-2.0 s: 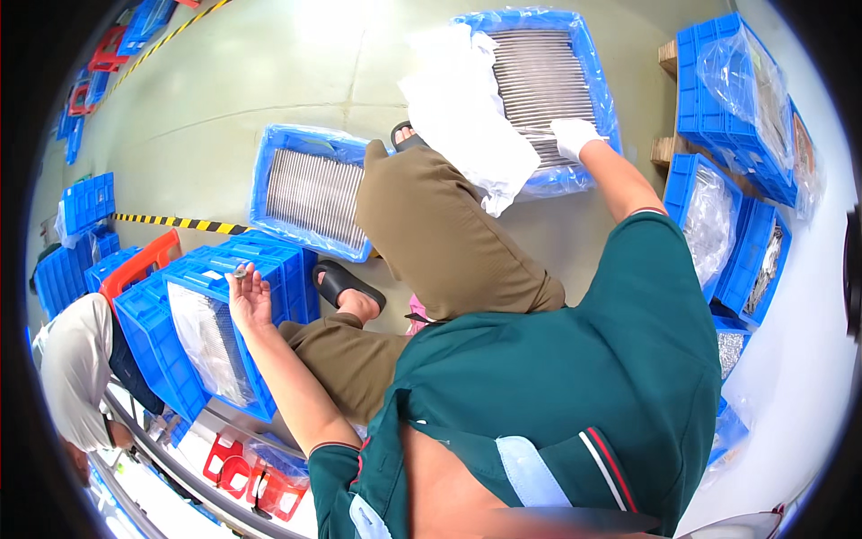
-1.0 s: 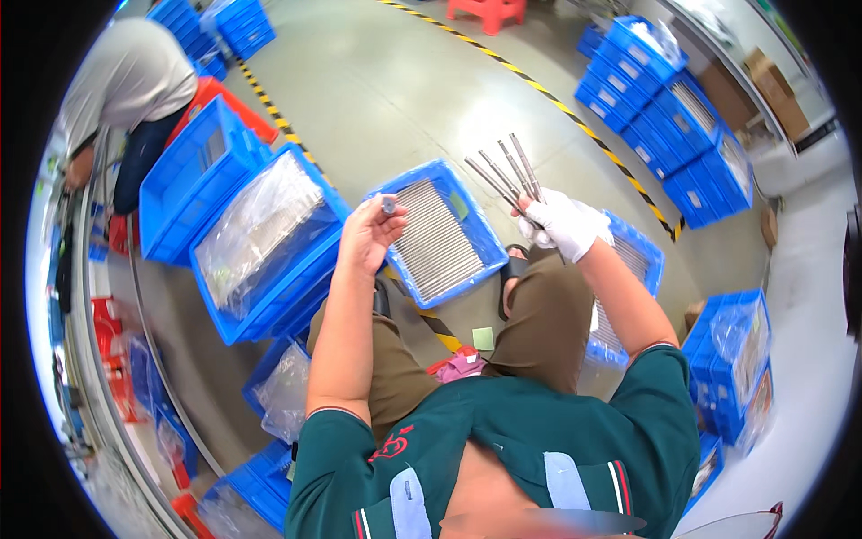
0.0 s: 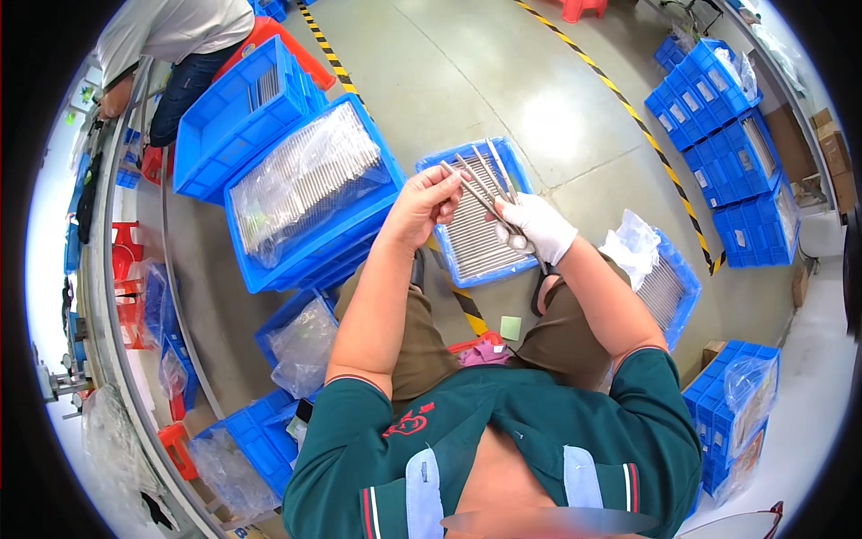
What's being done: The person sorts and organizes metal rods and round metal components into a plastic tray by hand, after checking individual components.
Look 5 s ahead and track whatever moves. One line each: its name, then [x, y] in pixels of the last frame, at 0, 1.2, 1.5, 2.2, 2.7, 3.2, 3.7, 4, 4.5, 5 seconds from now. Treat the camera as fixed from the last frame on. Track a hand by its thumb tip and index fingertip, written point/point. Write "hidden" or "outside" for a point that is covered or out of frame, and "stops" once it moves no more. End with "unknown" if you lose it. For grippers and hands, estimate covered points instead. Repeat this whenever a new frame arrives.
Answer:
small round metal ring: [454, 178] hidden hidden hidden [476, 202] [421, 178] [396, 180] [405, 185] [422, 189] [427, 185]
bunch of four metal rods: [493, 193] [479, 228] [459, 214] [523, 173] [540, 167] [487, 162] [473, 187] [473, 190] [478, 184] [485, 181]
left hand: [457, 174]/[463, 180] [461, 174]/[471, 182] [408, 153]/[415, 162] [517, 217]/[519, 202] [445, 172]/[476, 180] [414, 161]/[420, 163] [384, 159]/[399, 162] [392, 162]/[409, 172] [404, 160]/[423, 173] [427, 176]/[434, 175]
right hand: [497, 202]/[492, 218] [486, 222]/[489, 262] [488, 234]/[493, 258] [517, 151]/[504, 174] [537, 147]/[528, 154] [497, 190]/[494, 204] [497, 209]/[506, 216] [498, 213]/[514, 218] [502, 206]/[513, 210] [508, 201]/[519, 208]

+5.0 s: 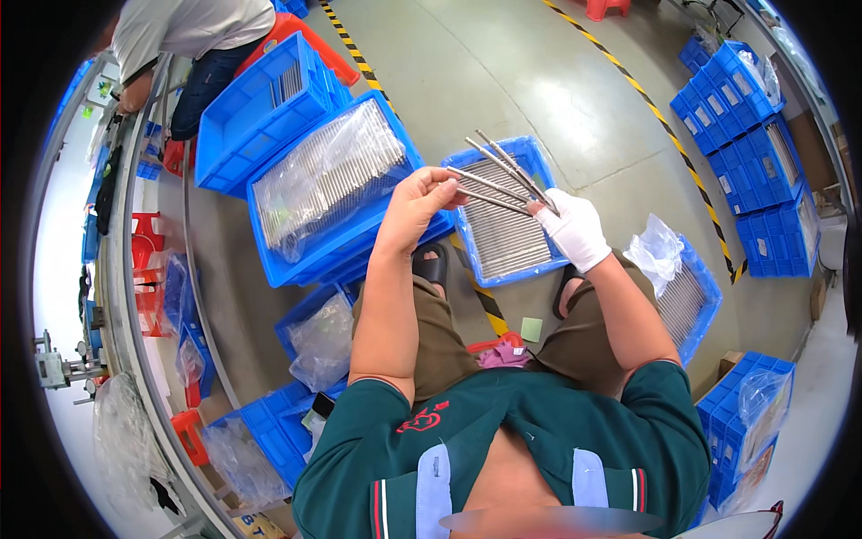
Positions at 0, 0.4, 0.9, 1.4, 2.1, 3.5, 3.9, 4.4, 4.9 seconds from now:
small round metal ring: [451, 186] [441, 182] [453, 189] [437, 182] [438, 190] [423, 189] [429, 195] [427, 199] [440, 185]
bunch of four metal rods: [509, 183] [503, 192] [503, 196] [493, 217] [487, 238] [512, 257] [504, 257] hidden hidden
left hand: [451, 177]/[458, 176] [441, 173]/[449, 172] [453, 188]/[456, 179] [436, 175]/[445, 174] [437, 186]/[445, 180] [422, 183]/[429, 179] [426, 192]/[435, 186] [426, 194]/[435, 188] [437, 179]/[444, 177]
right hand: [532, 205]/[543, 211] [530, 213]/[541, 219] [527, 215]/[539, 215] [519, 233]/[526, 238] [510, 248]/[525, 259] [529, 265]/[530, 267] [521, 246]/[522, 247] [501, 249]/[502, 251] [630, 202]/[631, 196]

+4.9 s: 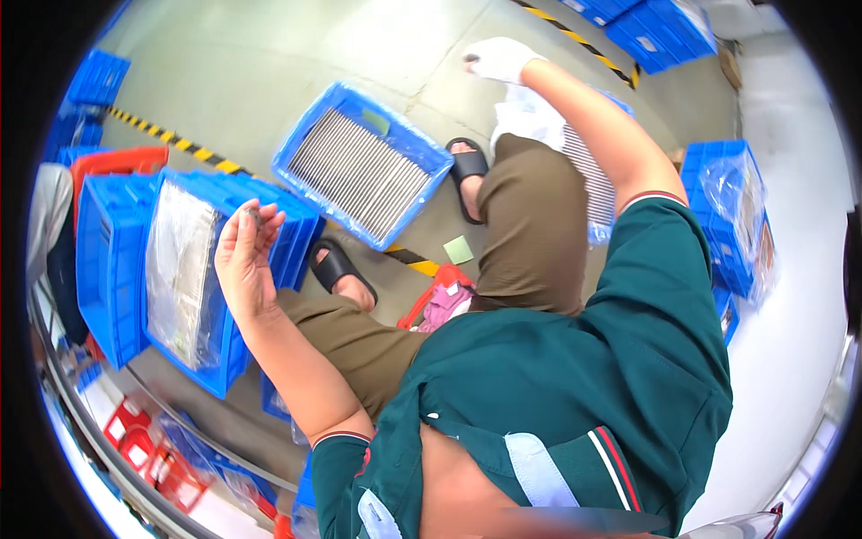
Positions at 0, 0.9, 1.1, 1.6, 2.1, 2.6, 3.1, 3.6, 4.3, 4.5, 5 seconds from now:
small round metal ring: [253, 216] [269, 219] [268, 227] [273, 231] [271, 239] [271, 232] [279, 218] [286, 217] [304, 209] [305, 207] [299, 212]
bunch of about seven metal rods: hidden hidden hidden hidden [560, 190] [564, 194] [601, 175] [562, 185] [624, 227] [589, 195] [545, 225]
left hand: [244, 215]/[254, 203] [258, 209]/[269, 212] [258, 214]/[268, 219] [262, 220]/[273, 225] [261, 226]/[271, 232] [260, 220]/[272, 224] [265, 208]/[277, 208] [269, 207]/[283, 204] [286, 198]/[301, 195] [288, 199]/[303, 196] [281, 204]/[297, 200]
right hand: [472, 73]/[471, 66] [587, 200]/[585, 202] [582, 195]/[582, 195] [584, 192]/[584, 190] [577, 185]/[576, 186] [585, 201]/[583, 202] [598, 192]/[593, 208] [565, 198]/[566, 202] [618, 243]/[607, 258] [589, 217]/[582, 231] [550, 247]/[556, 251]

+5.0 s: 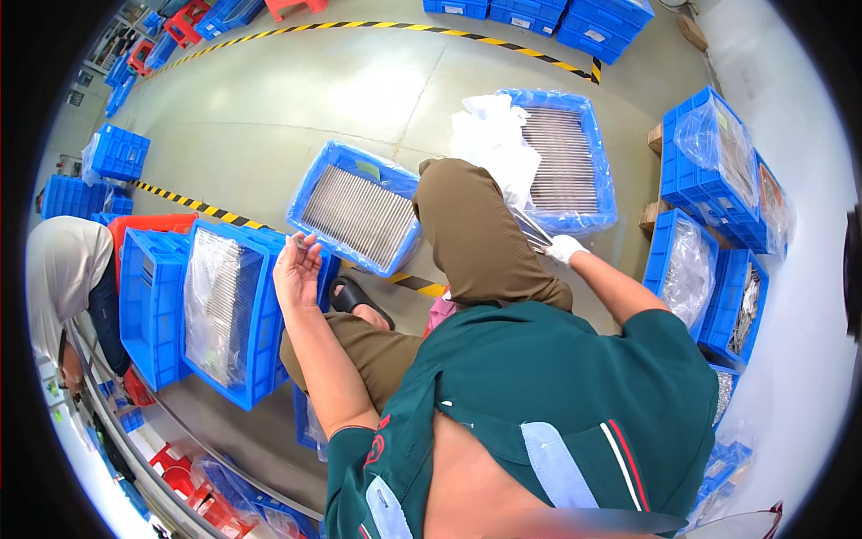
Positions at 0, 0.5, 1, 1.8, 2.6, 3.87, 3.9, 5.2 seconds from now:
small round metal ring: [302, 244] [295, 215] [263, 217] hidden hidden hidden hidden hidden
bunch of about seven metal rods: [532, 229] [465, 117] [307, 168] [304, 213] [295, 199] [308, 140] [307, 141] [328, 160]
left hand: [286, 238]/[299, 235] [284, 211]/[299, 207] [249, 215]/[261, 207] [257, 213]/[271, 202] [233, 230]/[256, 214] [272, 205]/[283, 196] [270, 204]/[281, 195] [323, 185]/[331, 168]
right hand: [541, 248]/[550, 251] [489, 143]/[490, 152] [334, 170]/[342, 177] [331, 211]/[340, 216] [322, 203]/[330, 208] [301, 159]/[315, 167] [302, 157]/[314, 168] [291, 177]/[294, 167]

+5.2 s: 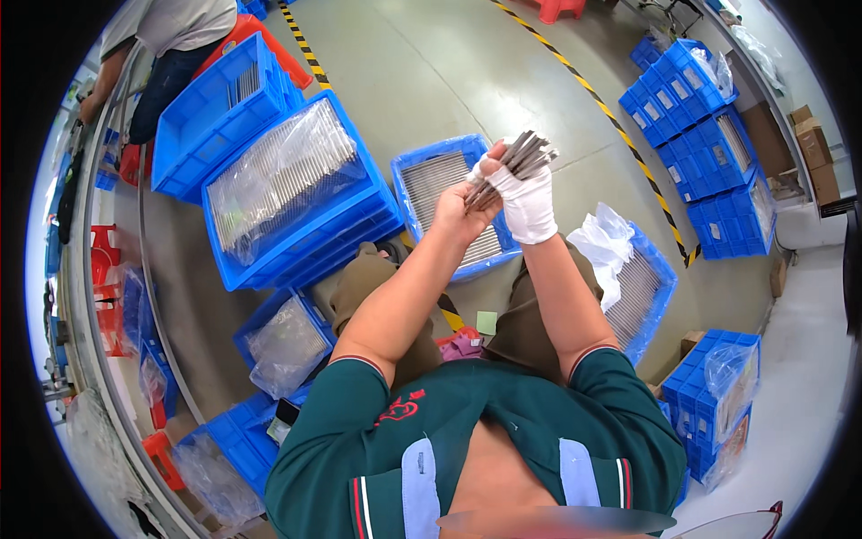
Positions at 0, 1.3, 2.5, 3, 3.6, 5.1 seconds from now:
bunch of about seven metal rods: [509, 171] [440, 249] [489, 154] [470, 166] [470, 161] [463, 180]
left hand: [475, 177]/[491, 171] [404, 179]/[401, 183] [384, 151]/[409, 148] [379, 150]/[407, 144] [408, 160]/[413, 151] [390, 162]/[393, 160]
right hand: [486, 161]/[494, 156] [470, 257]/[459, 278] [501, 186]/[502, 194] [492, 197]/[496, 196] [491, 192]/[495, 193] [490, 205]/[498, 206]

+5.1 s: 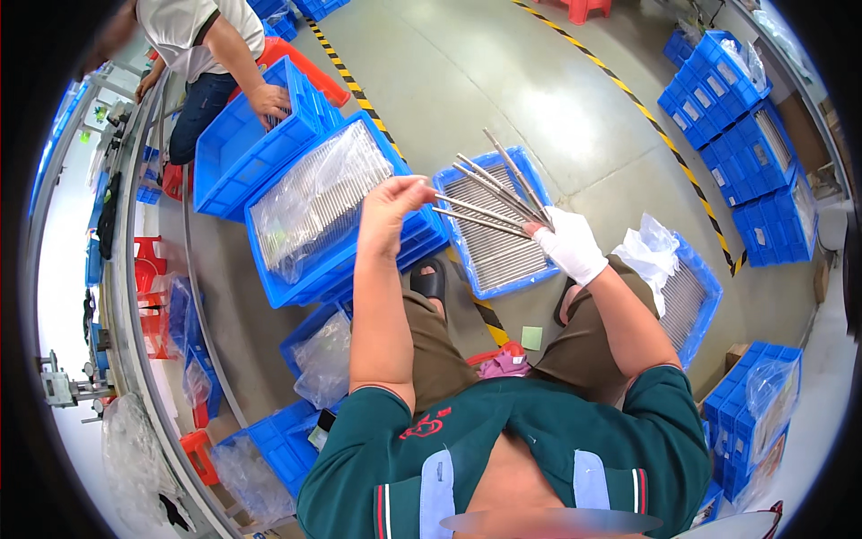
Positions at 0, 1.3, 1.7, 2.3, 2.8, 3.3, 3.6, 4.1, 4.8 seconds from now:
small round metal ring: [427, 191] [427, 200] [431, 198] [430, 199] [412, 191] [433, 204] [433, 203] [392, 183] hidden
bunch of about seven metal rods: [501, 198] [479, 230] [481, 226] [480, 238] [479, 248] [476, 264] [477, 266] [486, 230] [508, 212]
left hand: [426, 184]/[429, 181] [428, 196]/[435, 192] [434, 202]/[437, 187] [432, 197]/[440, 193] [420, 194]/[427, 190] [429, 198]/[438, 197] [434, 202]/[441, 196] [384, 178]/[401, 177] [408, 159]/[423, 156]
right hand: [529, 224]/[538, 224] [513, 246]/[514, 257] [512, 241]/[515, 257] [511, 253]/[524, 270] [507, 264]/[520, 277] [504, 277]/[518, 286] [504, 277]/[517, 287] [517, 266]/[515, 258] [526, 228]/[535, 220]

